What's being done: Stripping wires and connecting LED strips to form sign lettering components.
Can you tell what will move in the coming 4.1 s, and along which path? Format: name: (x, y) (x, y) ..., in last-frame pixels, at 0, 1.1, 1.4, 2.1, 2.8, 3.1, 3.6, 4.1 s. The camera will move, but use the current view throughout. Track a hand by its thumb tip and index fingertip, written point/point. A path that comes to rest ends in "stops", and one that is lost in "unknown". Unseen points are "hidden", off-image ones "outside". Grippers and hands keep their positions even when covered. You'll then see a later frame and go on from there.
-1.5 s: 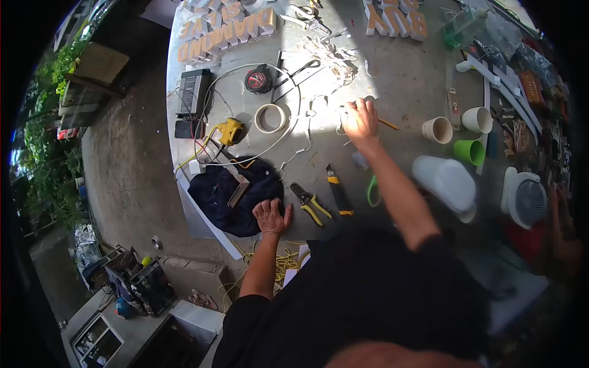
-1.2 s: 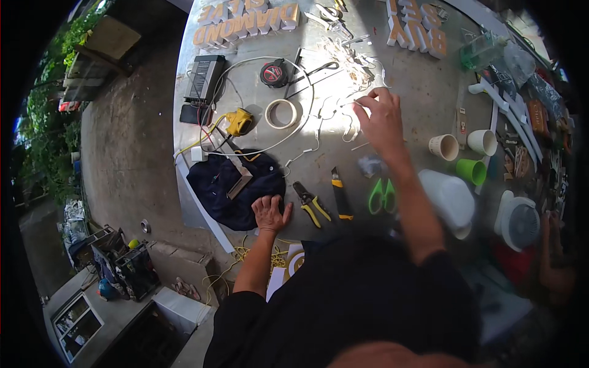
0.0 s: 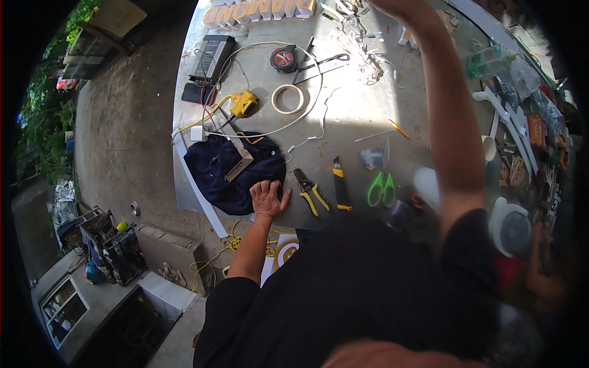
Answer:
long white LED module string: (354, 37) (338, 64) (338, 64) (346, 62) (379, 71) (386, 77) (350, 224) (336, 264)
short white LED module string: (318, 134) (325, 129) (349, 127) (346, 131) stops
right hand: outside (323, 133)/(325, 131) (344, 124)/(346, 120) (334, 82)/(340, 71) (403, 73)/(397, 63) (464, 105)/(453, 84) (462, 223)/(456, 192) outside/(401, 346)

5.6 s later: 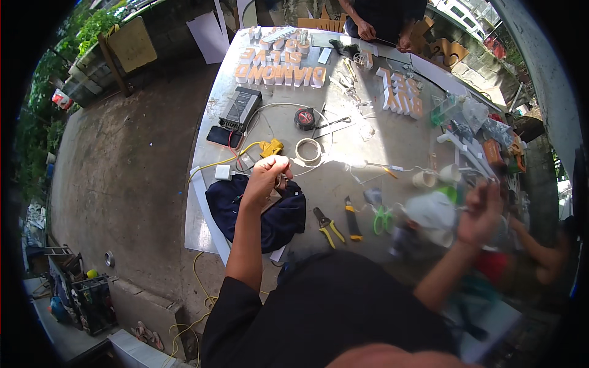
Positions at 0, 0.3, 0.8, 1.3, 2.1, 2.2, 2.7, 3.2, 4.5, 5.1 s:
long white LED module string: (368, 166) (394, 131) (391, 152) (388, 162) (391, 157) (389, 159) (384, 154) (360, 147) (361, 169) (377, 183)
left hand: (286, 160)/(289, 166) (300, 112)/(308, 100) (304, 120)/(309, 108) (297, 121)/(301, 110) (301, 137)/(309, 134) (300, 140)/(308, 136) (302, 139)/(308, 135) (298, 104)/(290, 93) (297, 154)/(300, 152) (326, 163)/(328, 163)
right hand: (496, 188)/(492, 178) (481, 181)/(477, 173) (474, 181)/(471, 174) (474, 180)/(470, 174) (464, 180)/(461, 174) (462, 179)/(460, 173) (458, 175)/(456, 169) (418, 167)/(415, 163) (424, 169)/(422, 164) (427, 143)/(425, 140)

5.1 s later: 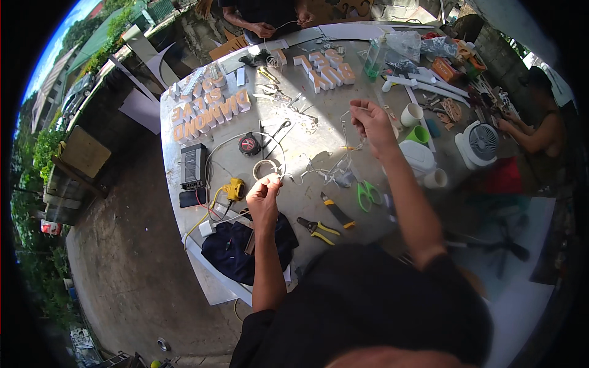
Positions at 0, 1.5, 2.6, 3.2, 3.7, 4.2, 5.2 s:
long white LED module string: (327, 173) (356, 138) (373, 107) (371, 118) (349, 140) (349, 127) (277, 207)
left hand: (275, 180)/(277, 179) (340, 182)/(334, 174) (345, 129)/(344, 120) (321, 153)/(319, 147) (320, 191)/(319, 187) (312, 179)/(311, 173) unknown
right hand: (353, 108)/(351, 107) (357, 127)/(354, 124) (371, 124)/(371, 114) (366, 175)/(360, 164) (362, 204)/(361, 196) (359, 185)/(359, 182) (334, 146)/(332, 144)

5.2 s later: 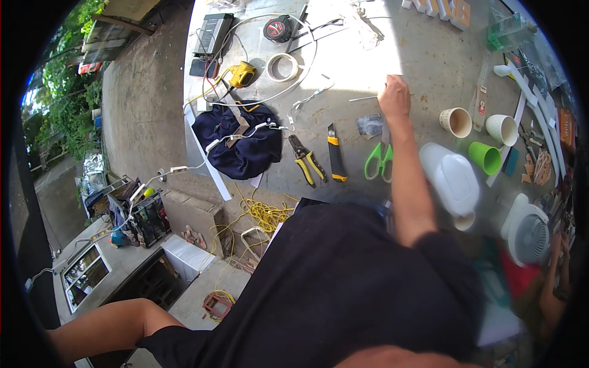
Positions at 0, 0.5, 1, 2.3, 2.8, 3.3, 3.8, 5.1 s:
long white LED module string: (213, 156) (168, 183) (146, 189) (218, 125) (301, 51) (297, 60) stops
short white LED module string: (308, 99) (308, 99) (308, 99) (328, 99) (384, 190) (339, 147) (336, 139) (379, 212)
right hand: (384, 81)/(385, 77) (255, 169)/(255, 159) (191, 164)/(202, 155) (336, 94)/(340, 89) (385, 167)/(381, 161) (344, 157)/(348, 153) (439, 350)/(443, 358) (382, 227)/(401, 214)

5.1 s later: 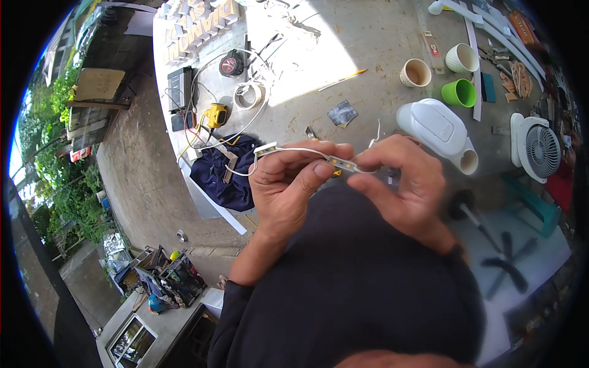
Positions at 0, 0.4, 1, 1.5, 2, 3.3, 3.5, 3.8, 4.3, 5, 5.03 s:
long white LED module string: (253, 85) (253, 85) (253, 85) (263, 81) (259, 85) (193, 181) stops
short white LED module string: (341, 164) (316, 209) (304, 158) (287, 138) (274, 138) (203, 217) stops
left hand: (323, 166)/(326, 147) (299, 217)/(298, 191) (287, 160)/(286, 144) (273, 90)/(263, 84) (266, 88)/(262, 86) (208, 224)/(208, 203) (209, 227)/(202, 207) (212, 229)/(201, 210) stops
right hand: (353, 178)/(363, 157) (331, 214)/(342, 194) (304, 171)/(306, 162) (296, 142)/(296, 135) (282, 141)/(282, 131) (213, 220)/(199, 212) (211, 222)/(197, 214) (212, 220)/(195, 214) (213, 222)/(201, 216) stops

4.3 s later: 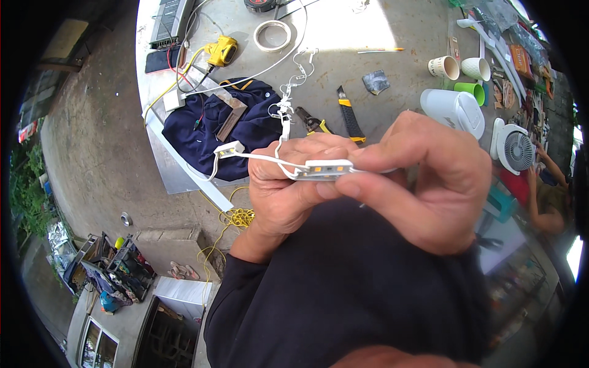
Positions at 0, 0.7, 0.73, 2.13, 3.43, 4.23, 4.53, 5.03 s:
long white LED module string: (283, 109) (294, 103) (294, 103) (319, 105) (306, 91) (319, 85) stops
short white LED module string: (328, 168) (324, 168) (324, 167) (385, 115) (394, 107) (355, 110) (361, 107) (369, 103)
left hand: (336, 193)/(338, 157) (333, 197)/(335, 152) (334, 198)/(335, 152) (344, 152)/(371, 145) (347, 151)/(357, 144) (344, 126)/(349, 121) (338, 122)/(340, 118) (345, 120)/(343, 116)
right hand: (357, 177)/(365, 160) (354, 178)/(366, 161) (354, 178)/(367, 161) (403, 31)/(396, 46) (392, 72)/(381, 74) (361, 122)/(354, 121) (365, 119)/(363, 123) (378, 110)/(375, 115)

